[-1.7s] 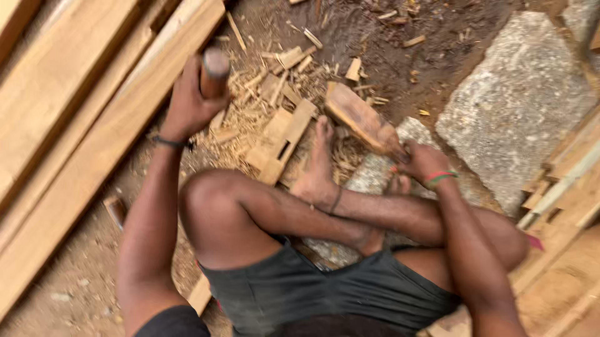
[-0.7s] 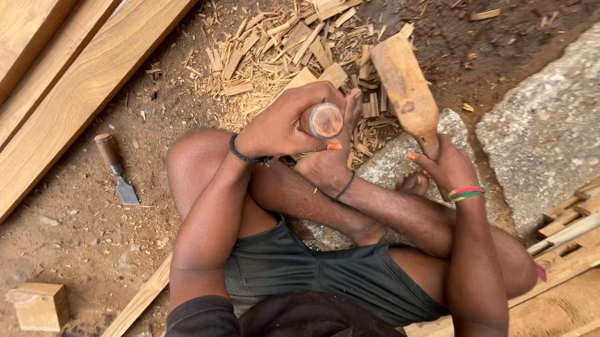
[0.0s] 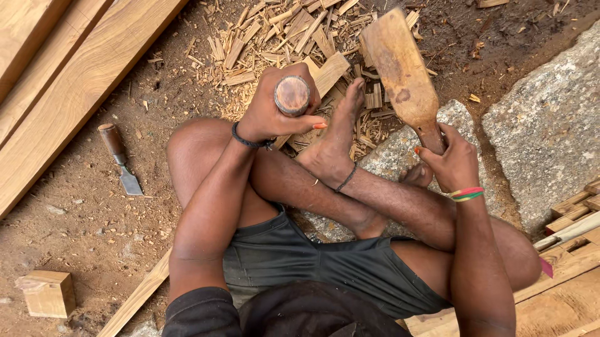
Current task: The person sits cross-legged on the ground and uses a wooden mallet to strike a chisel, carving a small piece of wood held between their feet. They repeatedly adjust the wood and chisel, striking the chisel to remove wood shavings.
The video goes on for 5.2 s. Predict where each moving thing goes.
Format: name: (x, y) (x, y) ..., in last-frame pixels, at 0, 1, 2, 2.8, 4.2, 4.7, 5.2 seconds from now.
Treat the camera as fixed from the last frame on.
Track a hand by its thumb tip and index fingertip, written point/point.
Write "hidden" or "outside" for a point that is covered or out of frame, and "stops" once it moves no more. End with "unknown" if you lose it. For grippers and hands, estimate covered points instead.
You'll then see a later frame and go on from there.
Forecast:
wooden mallet: (405, 80) outside outside (497, 165) outside (389, 94) outside
chisel with round metal-ringed wooden handle: (292, 99) (326, 130) (321, 130) (321, 128) (304, 125) (307, 119) (302, 125)
left hand: (324, 125)/(303, 105) (350, 153)/(342, 131) (340, 157)/(336, 134) (340, 157)/(343, 124) (322, 150)/(320, 126) (322, 143)/(317, 116) (322, 138)/(306, 105)
right hand: (420, 149)/(438, 123) outside outside (425, 222)/(465, 213) (563, 256)/outside (421, 178)/(456, 166) (450, 243)/(465, 243)

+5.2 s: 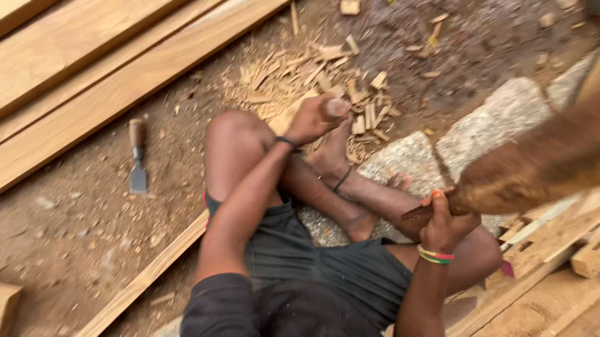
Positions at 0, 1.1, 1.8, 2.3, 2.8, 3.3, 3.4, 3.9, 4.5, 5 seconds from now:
wooden mallet: (525, 173) (418, 168) (464, 155) (481, 146) (370, 99) (356, 123) (367, 120) (371, 121) (402, 115) (380, 164)
chisel with round metal-ringed wooden handle: (333, 110) (308, 94) (315, 100) (309, 103) (321, 117) (325, 133) (326, 136) (322, 128) (322, 128) (324, 136)
left hand: (346, 120)/(337, 98) (332, 103)/(319, 97) (333, 109)/(324, 103) (329, 112)/(319, 109) (335, 131)/(330, 117) (340, 138)/(339, 115) (337, 143)/(339, 127) (336, 139)/(334, 126) (332, 145)/(325, 133) (337, 149)/(334, 135)
right hand: (436, 187)/(446, 188) (383, 200)/(381, 197) (402, 188)/(410, 185) (415, 173)/(427, 172) (399, 163)/(420, 143) (401, 175)/(420, 160) (406, 181)/(428, 166) (406, 184)/(427, 173) (418, 186)/(443, 172) (390, 220)/(406, 210)

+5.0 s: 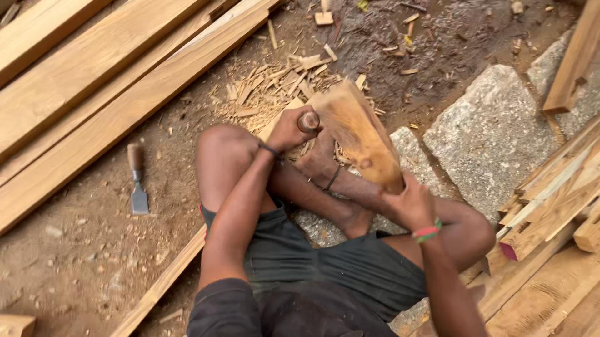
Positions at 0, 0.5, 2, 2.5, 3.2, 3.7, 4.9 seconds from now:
wooden mallet: (364, 140) (395, 191) (391, 174) (389, 166) stops
chisel with round metal-ringed wooden handle: (307, 122) (304, 107) (314, 86) (332, 94) (356, 91) (353, 86) (338, 65)
left hand: (321, 132)/(316, 119) (328, 112)/(317, 104) (331, 96)/(317, 75) (351, 108)/(336, 100) (367, 109)/(354, 96) (362, 104)/(349, 94) (358, 76)/(344, 69)
right hand: (381, 191)/(394, 180) (369, 230)/(371, 230) (371, 217)/(376, 215) (369, 209)/(375, 205) stops

